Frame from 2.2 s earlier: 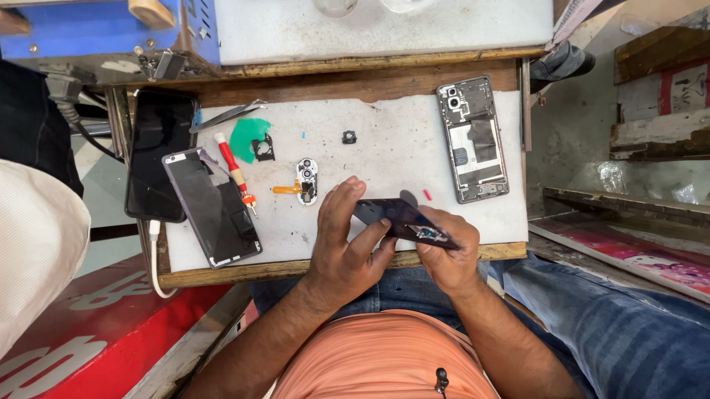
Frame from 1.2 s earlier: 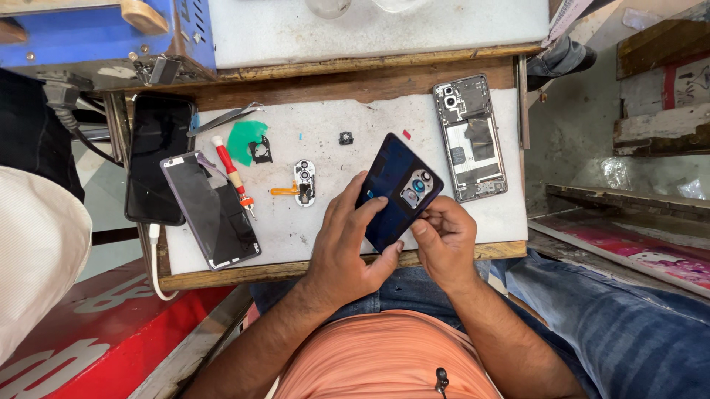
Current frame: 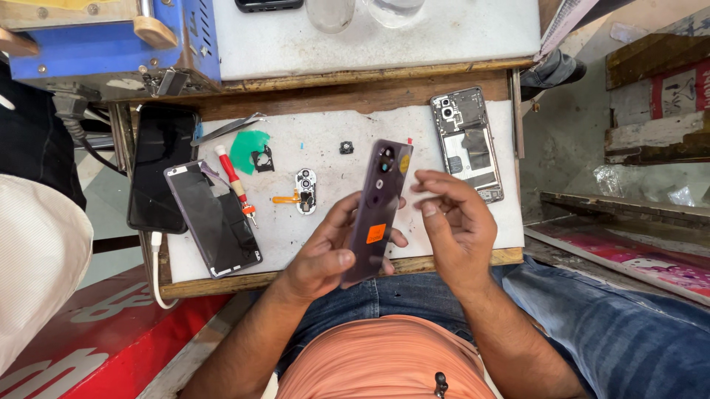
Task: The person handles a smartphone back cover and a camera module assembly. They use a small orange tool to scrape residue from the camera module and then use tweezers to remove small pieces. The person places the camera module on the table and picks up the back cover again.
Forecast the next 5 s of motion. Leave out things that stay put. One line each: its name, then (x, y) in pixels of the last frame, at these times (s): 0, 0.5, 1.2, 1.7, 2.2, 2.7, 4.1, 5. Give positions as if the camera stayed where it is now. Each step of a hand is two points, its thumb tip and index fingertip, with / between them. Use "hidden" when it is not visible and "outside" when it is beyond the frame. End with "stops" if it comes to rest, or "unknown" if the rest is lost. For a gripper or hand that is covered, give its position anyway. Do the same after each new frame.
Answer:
phone back cover (blue inside, purple outside): (377, 211) (194, 218) (340, 174) (343, 173) (353, 171) (359, 171) hidden (41, 25)
left hand: (351, 257)/(373, 190) (301, 274)/(332, 203) (376, 243)/(379, 189) (371, 235)/(383, 189) (396, 232)/(400, 181) (388, 222)/(396, 176) outside (300, 213)/(287, 155)
right hand: (426, 203)/(428, 181) (355, 167)/(343, 147) (416, 175)/(422, 149) (428, 170)/(419, 165) (445, 169)/(429, 165) (438, 176)/(424, 149) (395, 178)/(387, 161) (363, 202)/(354, 191)

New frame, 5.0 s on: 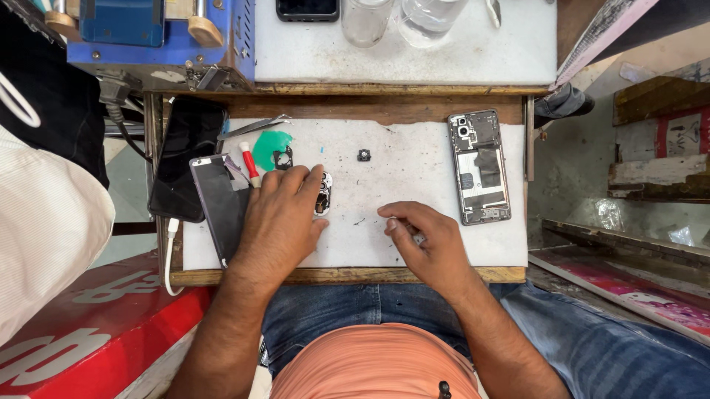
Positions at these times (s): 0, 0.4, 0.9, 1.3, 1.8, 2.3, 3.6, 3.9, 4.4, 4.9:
camera module with orange flex cable: (323, 194) (341, 197) (388, 210) (391, 225) (390, 222) (391, 229) (385, 236) (388, 240) (391, 241) (394, 241)
left hand: (325, 227)/(319, 168) (343, 226)/(332, 169) (377, 216)/(375, 185) (382, 235)/(394, 199) (385, 233)/(396, 201) (386, 240)/(397, 209) (378, 242)/(394, 214) (382, 247)/(399, 219) stops
right hand: (390, 223)/(382, 211) (371, 225)/(367, 208) (401, 226)/(394, 216) (411, 239)/(403, 222) (401, 220)/(401, 207) (402, 225)/(402, 216) (394, 242)/(391, 223) (398, 245)/(400, 229) (404, 230)/(405, 227) (466, 208)/(468, 208)

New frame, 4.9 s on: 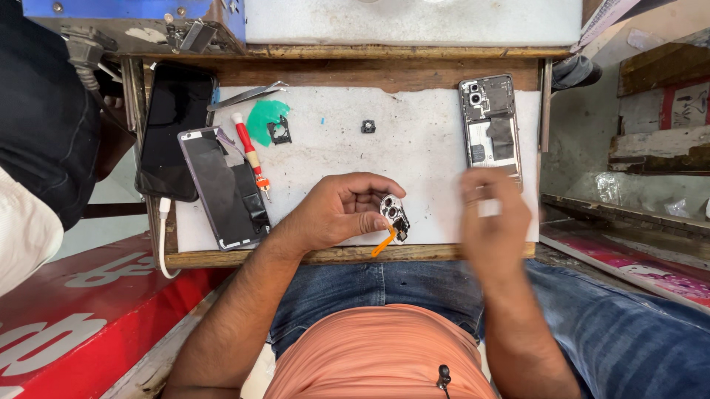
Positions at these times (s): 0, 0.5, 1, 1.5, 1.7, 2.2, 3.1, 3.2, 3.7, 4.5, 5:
camera module with orange flex cable: (395, 216) (392, 215) (392, 222) (394, 211) (395, 204) (396, 190) (396, 181) (397, 184) (409, 190) (409, 187) (399, 187)
left hand: (386, 225)/(400, 194) (383, 221)/(399, 190) (384, 225)/(401, 198) (385, 210)/(399, 186) (386, 199)/(399, 177) (387, 186)/(395, 166) (384, 181)/(386, 159) (384, 184)/(386, 163) outside/(369, 381) (402, 357)/(427, 304) (384, 189)/(403, 165)
right hand: (469, 180)/(471, 180) (404, 226)/(403, 203) (401, 224)/(404, 213) (405, 209)/(410, 204) (404, 200)/(411, 195) (491, 180)/(493, 185) (421, 205)/(418, 183) (413, 203)/(409, 185) (419, 198)/(413, 182) (417, 202)/(416, 188) (403, 201)/(398, 189)

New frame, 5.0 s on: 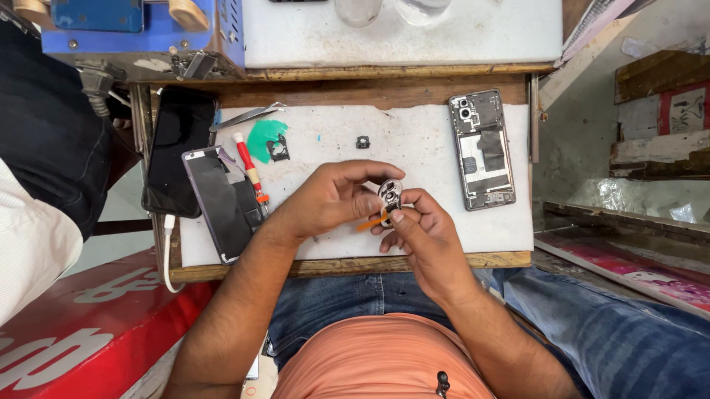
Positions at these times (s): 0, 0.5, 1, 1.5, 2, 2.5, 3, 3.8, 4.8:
camera module with orange flex cable: (392, 199) (387, 185) (383, 186) (400, 186) (418, 192) (415, 205) (413, 205) (421, 193) (421, 194)
small metal razor blade: (199, 65) (199, 65) (199, 65) (199, 65) (199, 65) (199, 70) (376, 187) (385, 199) (392, 194)
left hand: (376, 202)/(394, 178) (378, 182)/(381, 174) (379, 179)/(381, 174) (384, 181)/(387, 174) (200, 103)/(189, 93) (200, 76)/(191, 84) (372, 188)/(376, 171) (395, 201)/(398, 186) (400, 193)/(399, 184)
right hand: (395, 212)/(391, 201) (399, 193)/(403, 176) (394, 193)/(396, 178) (403, 200)/(401, 182) (423, 194)/(414, 185) (413, 207)/(408, 190) (408, 210)/(420, 178) (416, 200)/(422, 167) (413, 202)/(419, 173)

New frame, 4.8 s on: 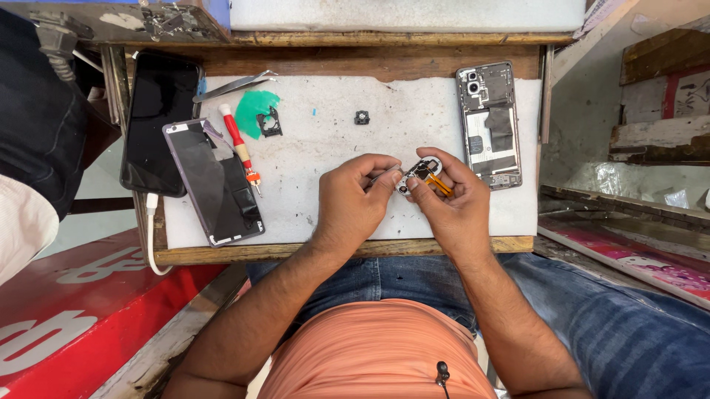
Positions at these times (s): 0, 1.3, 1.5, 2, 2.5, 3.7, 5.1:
camera module with orange flex cable: (419, 175) (411, 176) (411, 174) (407, 173) (405, 177) (413, 174) (413, 171)
left hand: (398, 173)/(397, 164) (399, 179)/(397, 168) (396, 186)/(391, 174) (395, 186)/(390, 168) (379, 165)/(378, 158) (385, 182)/(388, 170) (392, 171)/(392, 166)

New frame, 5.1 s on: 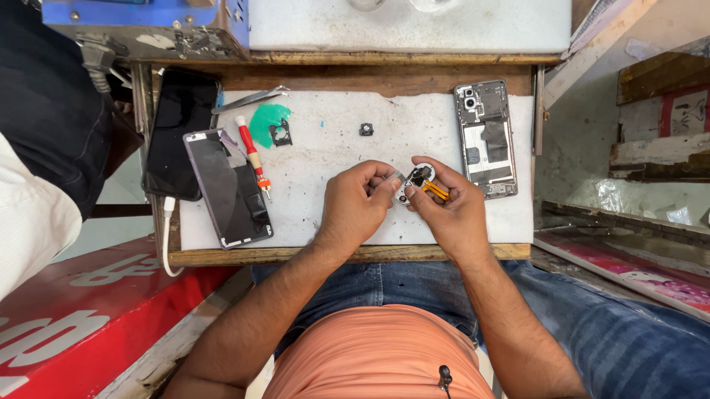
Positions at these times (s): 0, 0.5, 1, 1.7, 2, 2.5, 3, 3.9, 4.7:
camera module with orange flex cable: (416, 183) (413, 185) (407, 184) (401, 186) (406, 188) (407, 188) (409, 189) (408, 189) (409, 195)
small metal razor blade: (394, 180) (388, 175) (380, 175) (368, 176) (363, 176) (374, 181) (392, 175) stops
left hand: (396, 183)/(396, 177) (390, 179)/(393, 172) (397, 186)/(395, 180) (391, 194)/(385, 186) (376, 180)/(367, 176) (387, 181)/(376, 178) (386, 175)/(393, 161) (394, 175)/(402, 156) (392, 177)/(405, 168)
right hand: (408, 191)/(414, 161) (408, 192)/(411, 163) (400, 191)/(405, 162) (394, 196)/(400, 165) (398, 197)/(404, 168) (399, 195)/(404, 168) (405, 197)/(408, 167) (404, 196)/(409, 167) (403, 203)/(407, 174)

